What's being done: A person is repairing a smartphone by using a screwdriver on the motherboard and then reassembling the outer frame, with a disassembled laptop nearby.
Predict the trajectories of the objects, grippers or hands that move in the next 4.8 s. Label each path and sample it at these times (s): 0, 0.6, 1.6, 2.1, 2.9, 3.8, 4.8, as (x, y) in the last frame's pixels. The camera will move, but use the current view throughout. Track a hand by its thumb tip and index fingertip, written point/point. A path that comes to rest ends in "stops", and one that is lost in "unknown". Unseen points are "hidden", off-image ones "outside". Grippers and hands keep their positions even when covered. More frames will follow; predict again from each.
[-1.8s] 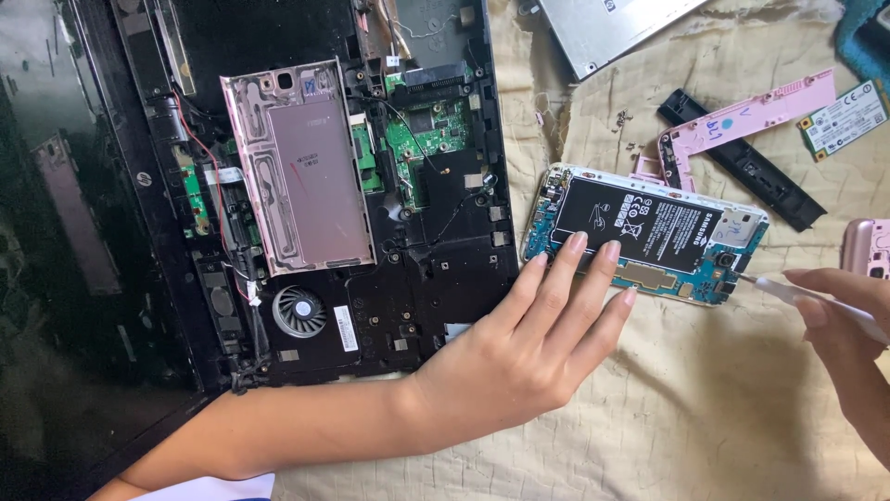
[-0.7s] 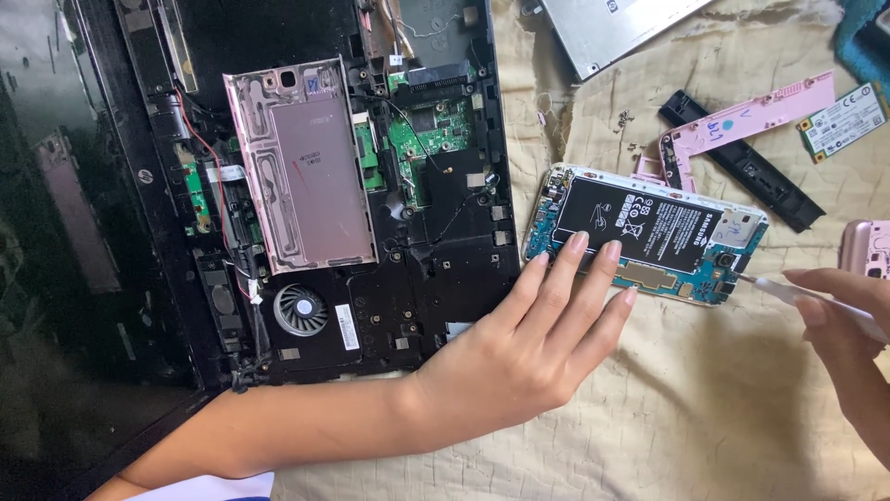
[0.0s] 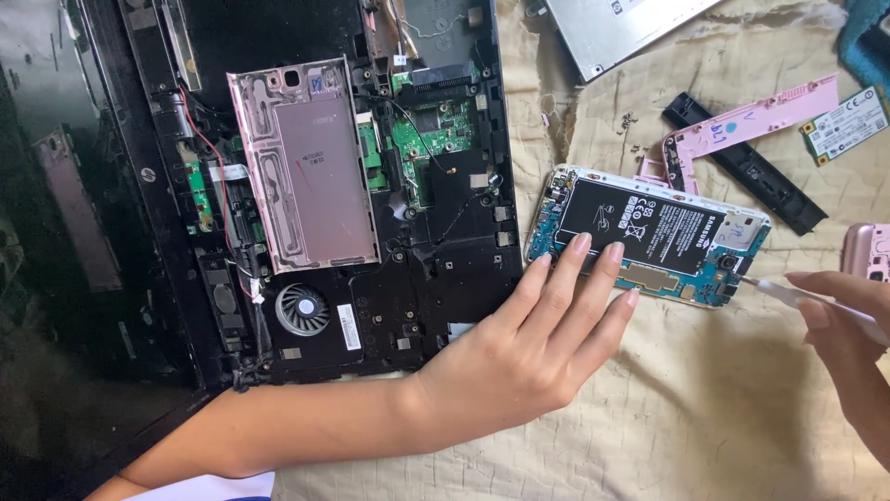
right hand: (812, 300)/(792, 282) (808, 299)/(789, 281) (806, 300)/(789, 282) (808, 301)/(788, 282) (810, 297)/(792, 283) (807, 300)/(792, 282) (786, 309)/(774, 282)

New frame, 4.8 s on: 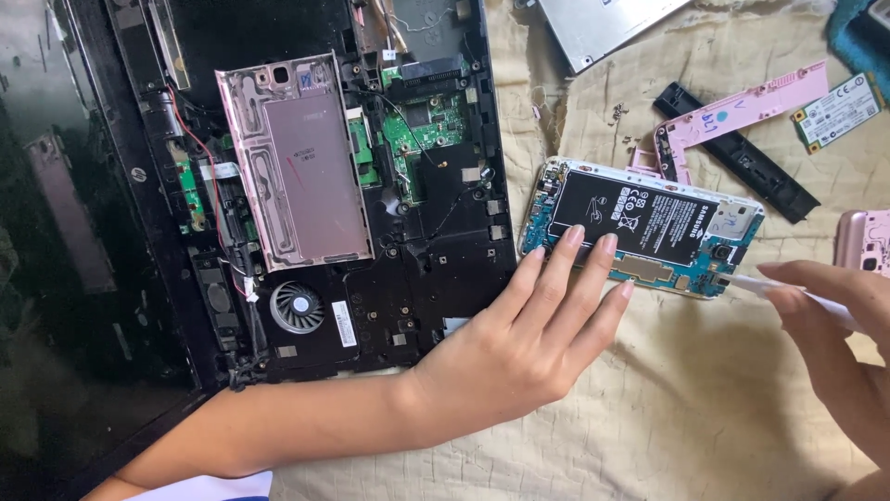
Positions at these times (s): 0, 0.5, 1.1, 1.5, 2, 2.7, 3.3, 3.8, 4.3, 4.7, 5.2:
white precision screwdriver: (793, 294) (806, 297) (809, 291) stops
right hand: (781, 297)/(769, 271) (779, 292)/(774, 268) (789, 290)/(787, 262) (790, 289)/(784, 265) stops

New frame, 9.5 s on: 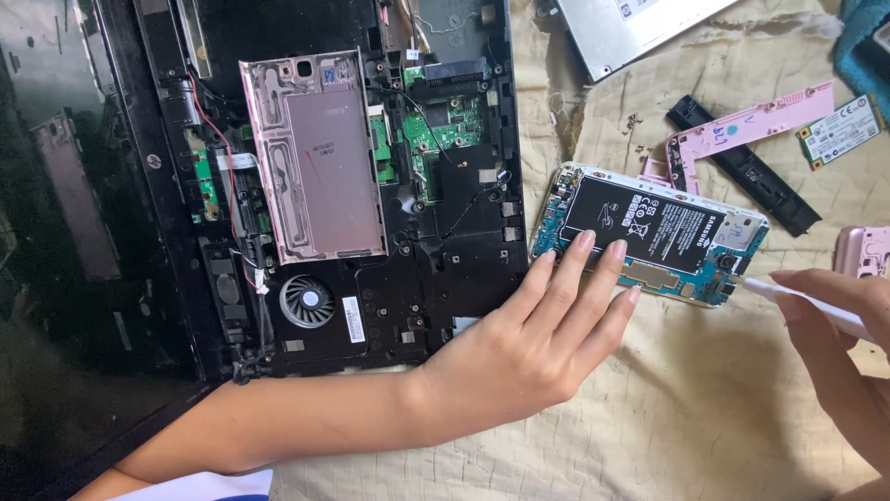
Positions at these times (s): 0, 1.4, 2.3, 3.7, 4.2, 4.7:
white precision screwdriver: (811, 301) (808, 283) (790, 284) hidden hidden (865, 278)
right hand: (790, 305)/(783, 279) (798, 264)/(795, 245) (780, 274)/(779, 250) unknown

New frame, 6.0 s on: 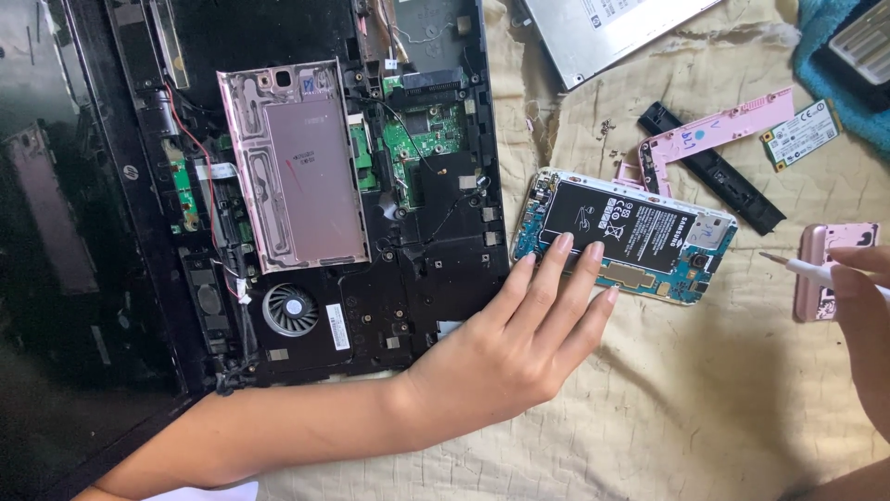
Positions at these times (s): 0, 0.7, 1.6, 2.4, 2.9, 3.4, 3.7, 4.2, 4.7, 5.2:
right hand: (841, 265)/(835, 248) (834, 266)/(829, 250) (834, 262)/(825, 250) (832, 261)/(824, 250) (832, 267)/(824, 257) (829, 265)/(819, 257) (830, 267)/(822, 255) (833, 265)/(820, 258) (829, 264)/(819, 255) (819, 263)/(815, 260)

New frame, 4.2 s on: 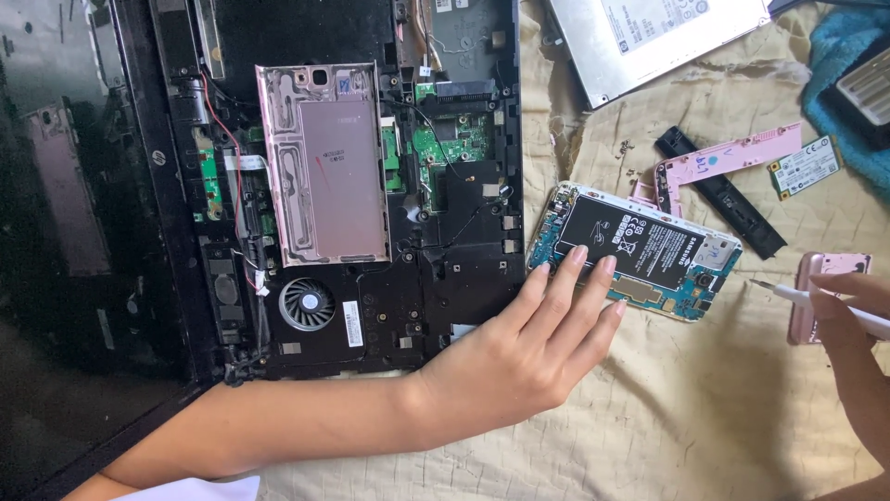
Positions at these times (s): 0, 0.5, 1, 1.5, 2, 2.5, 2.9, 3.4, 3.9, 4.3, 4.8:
white precision screwdriver: (819, 302) (818, 303) (808, 304) (787, 304) (757, 262) (717, 208) (824, 188) (812, 175) hidden hidden hidden
pink L-shaped plastic frame piece: (722, 160) (722, 160) (722, 160) (722, 160) (722, 160) (722, 160) (722, 160) (722, 160) (722, 160) (721, 162) (791, 225)
left hand: (589, 348)/(619, 300) (589, 349)/(618, 300) (588, 347)/(619, 300) (589, 354)/(618, 304) (596, 356)/(633, 309) (608, 360)/(633, 307) (606, 361)/(624, 303) stops
right hand: (826, 292)/(813, 285) (822, 291)/(812, 282) (813, 289)/(809, 286) (767, 284)/(770, 269) (712, 253)/(715, 228) (670, 191)/(675, 193) (758, 192)/(777, 130) (758, 191)/(768, 165) (806, 158)/(801, 182) (730, 187)/(735, 152) (779, 220)/(833, 235)

